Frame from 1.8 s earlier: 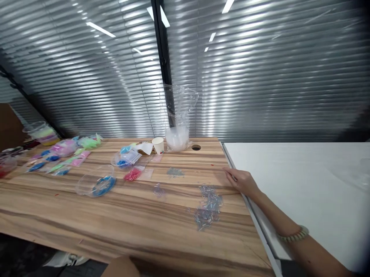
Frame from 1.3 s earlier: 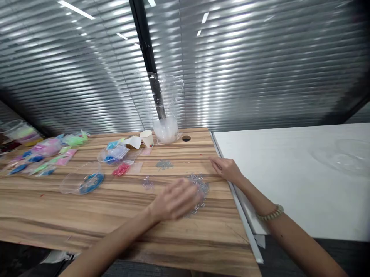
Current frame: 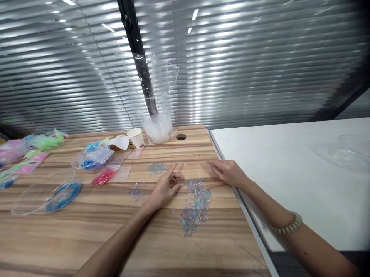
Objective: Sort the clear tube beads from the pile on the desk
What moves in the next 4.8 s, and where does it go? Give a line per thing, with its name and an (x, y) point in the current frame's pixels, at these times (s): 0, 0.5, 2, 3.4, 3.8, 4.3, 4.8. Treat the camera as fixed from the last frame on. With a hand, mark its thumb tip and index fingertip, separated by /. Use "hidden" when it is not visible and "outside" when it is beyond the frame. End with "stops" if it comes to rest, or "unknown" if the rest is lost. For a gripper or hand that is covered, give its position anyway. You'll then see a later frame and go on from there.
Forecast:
left hand: (181, 184)/(179, 161) (181, 184)/(183, 165) (178, 186)/(186, 167) (180, 190)/(194, 177) (181, 191)/(195, 179) stops

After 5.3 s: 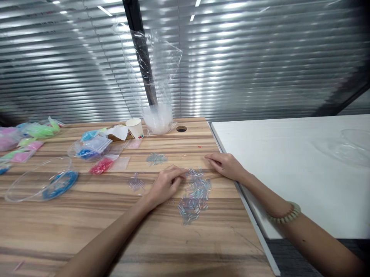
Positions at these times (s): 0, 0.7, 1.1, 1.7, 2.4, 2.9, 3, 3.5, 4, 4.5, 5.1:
left hand: (179, 177)/(191, 173) (178, 178)/(191, 175) (178, 178)/(191, 175) (181, 179)/(192, 178) (184, 180)/(193, 179) stops

